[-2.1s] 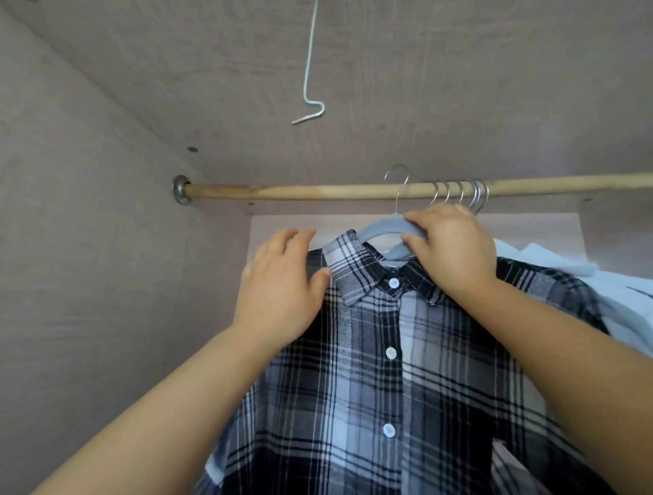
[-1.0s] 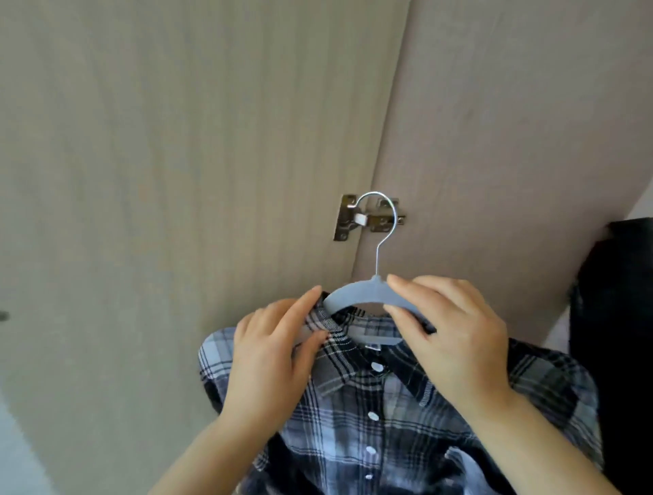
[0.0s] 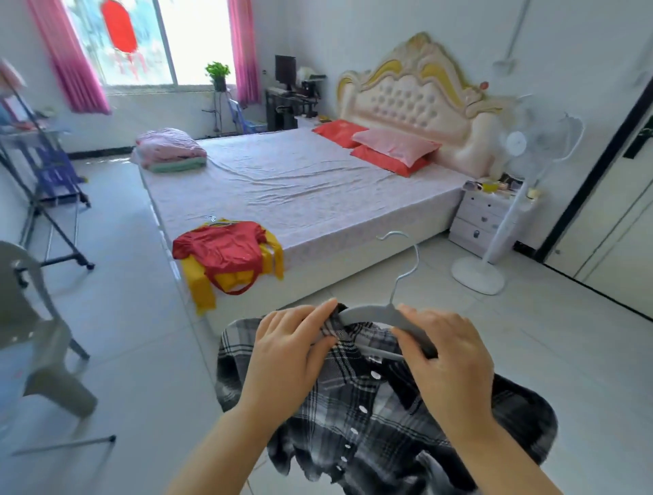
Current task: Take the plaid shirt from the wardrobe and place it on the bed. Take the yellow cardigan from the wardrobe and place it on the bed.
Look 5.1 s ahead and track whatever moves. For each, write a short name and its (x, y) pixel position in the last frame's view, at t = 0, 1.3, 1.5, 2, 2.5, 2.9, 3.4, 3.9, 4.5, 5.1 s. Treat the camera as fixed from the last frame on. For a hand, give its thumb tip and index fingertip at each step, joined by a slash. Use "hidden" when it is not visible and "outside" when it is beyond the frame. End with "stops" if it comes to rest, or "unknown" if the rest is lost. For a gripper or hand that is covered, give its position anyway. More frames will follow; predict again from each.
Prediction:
black and white plaid shirt on hanger: (367, 418) (230, 202) (223, 193) (219, 192) (230, 211) stops
left hand: (335, 335)/(333, 300) (205, 190)/(206, 176) (201, 182)/(201, 169) (194, 176)/(192, 171) (208, 193)/(203, 188) (225, 184)/(226, 182) (275, 195)/(285, 194) (346, 280)/(369, 281) outside unknown
right hand: (397, 332)/(405, 307) (233, 178)/(231, 167) (227, 171)/(224, 162) (213, 172)/(211, 167) (233, 195)/(233, 193) (252, 188)/(255, 187) (294, 219)/(308, 218) (330, 338)/(353, 350) outside unknown

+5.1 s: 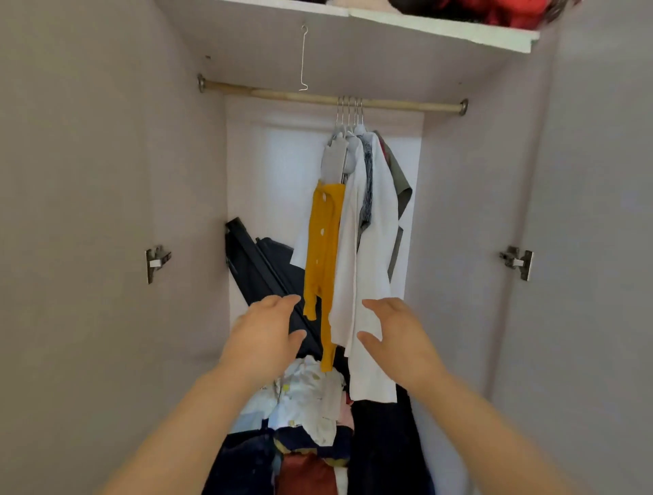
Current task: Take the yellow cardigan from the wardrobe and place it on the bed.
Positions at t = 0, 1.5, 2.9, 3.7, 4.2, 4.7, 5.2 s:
yellow cardigan with white top on hanger: (324, 245) (338, 214) (257, 349) outside hidden hidden hidden
left hand: (304, 321)/(299, 282) (307, 155)/(303, 135) (226, 311)/(221, 298) unknown
right hand: (358, 325)/(360, 291) (344, 140)/(348, 126) (248, 283)/(239, 277) outside unknown

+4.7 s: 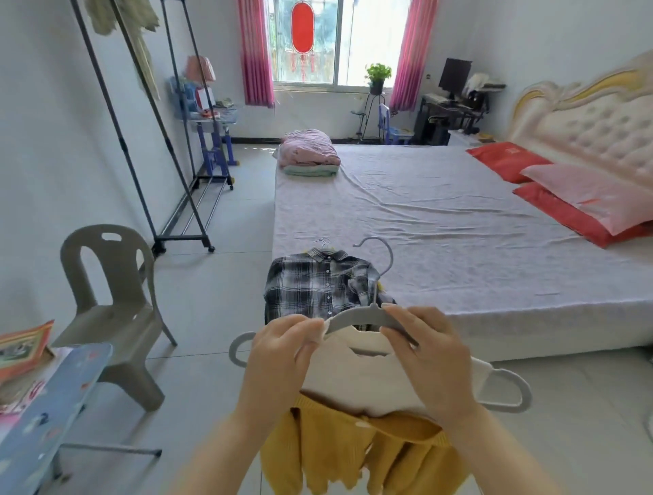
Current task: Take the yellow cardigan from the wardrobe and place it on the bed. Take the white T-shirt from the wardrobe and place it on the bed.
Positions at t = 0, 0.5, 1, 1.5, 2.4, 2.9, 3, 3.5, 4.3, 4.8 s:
yellow cardigan with white top on hanger: (362, 434) (339, 312) (338, 285) (330, 291) (338, 305) stops
left hand: (319, 334)/(325, 328) (305, 234)/(311, 227) (312, 204)/(317, 198) (311, 219)/(307, 210) (385, 238)/(399, 234) (484, 465)/(534, 487) outside unknown
right hand: (388, 327)/(388, 305) (347, 226)/(347, 212) (341, 198)/(340, 188) (334, 217)/(333, 215) (411, 282)/(427, 282) outside outside unknown

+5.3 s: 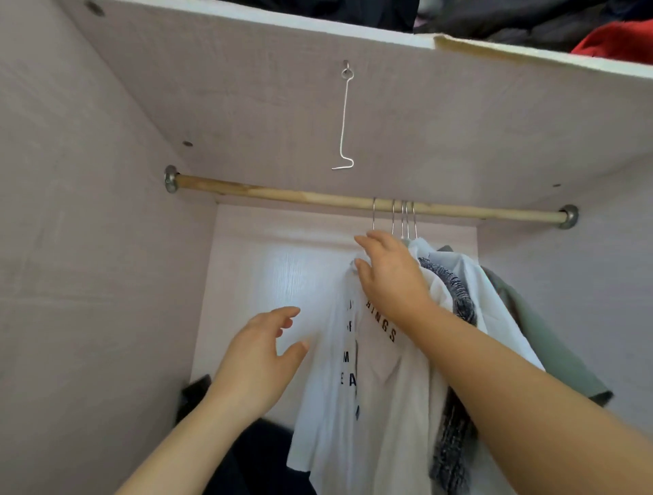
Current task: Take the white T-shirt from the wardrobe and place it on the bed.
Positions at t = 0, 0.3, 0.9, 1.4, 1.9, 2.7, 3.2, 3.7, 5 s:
white lettered shirt on hanger: (372, 378) (383, 372) (357, 348) outside hidden hidden hidden hidden hidden
left hand: (303, 333)/(301, 295) (311, 343)/(309, 307) (302, 256)/(291, 222) outside unknown
right hand: (360, 257)/(357, 233) (393, 261)/(392, 245) (356, 231)/(352, 216) outside unknown

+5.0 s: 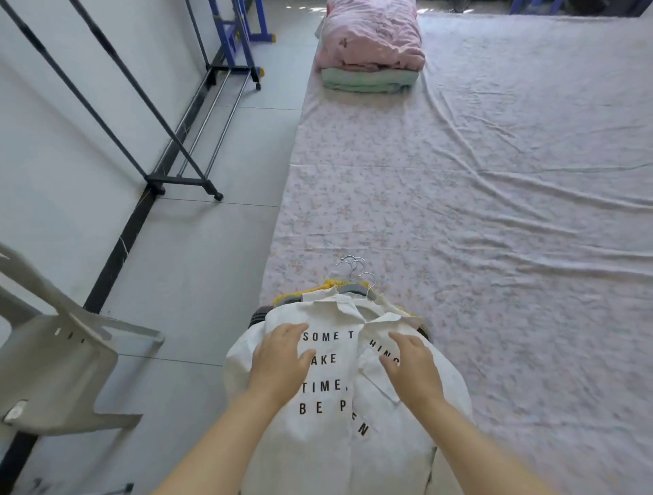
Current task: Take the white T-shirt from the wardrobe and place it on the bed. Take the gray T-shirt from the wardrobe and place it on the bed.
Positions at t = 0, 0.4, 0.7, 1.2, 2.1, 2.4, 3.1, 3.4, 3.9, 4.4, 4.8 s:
white lettered shirt on hanger: (347, 398) (348, 351) stops
left hand: (312, 341)/(306, 315) (360, 355)/(363, 325) (416, 463)/(439, 427) unknown
right hand: (383, 353)/(389, 331) (425, 416)/(441, 389) outside unknown

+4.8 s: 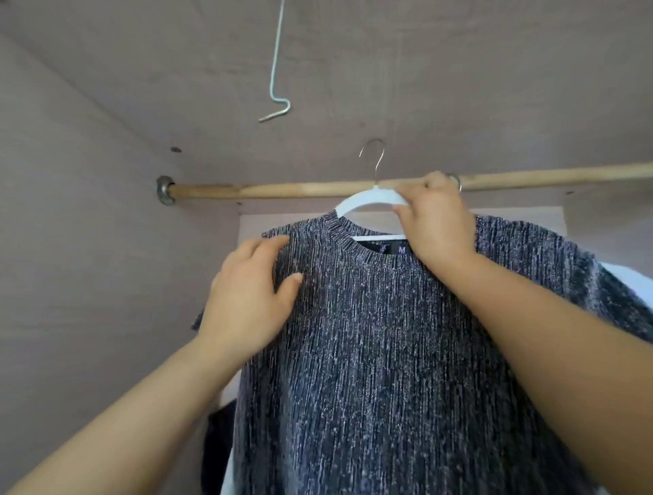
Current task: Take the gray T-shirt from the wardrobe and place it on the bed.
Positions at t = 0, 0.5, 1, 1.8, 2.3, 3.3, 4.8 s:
gray speckled T-shirt on hanger: (393, 362) outside hidden hidden hidden hidden hidden
left hand: (297, 269)/(286, 228) (188, 437)/(187, 398) unknown
right hand: (396, 201)/(400, 186) (287, 386)/(276, 355) unknown

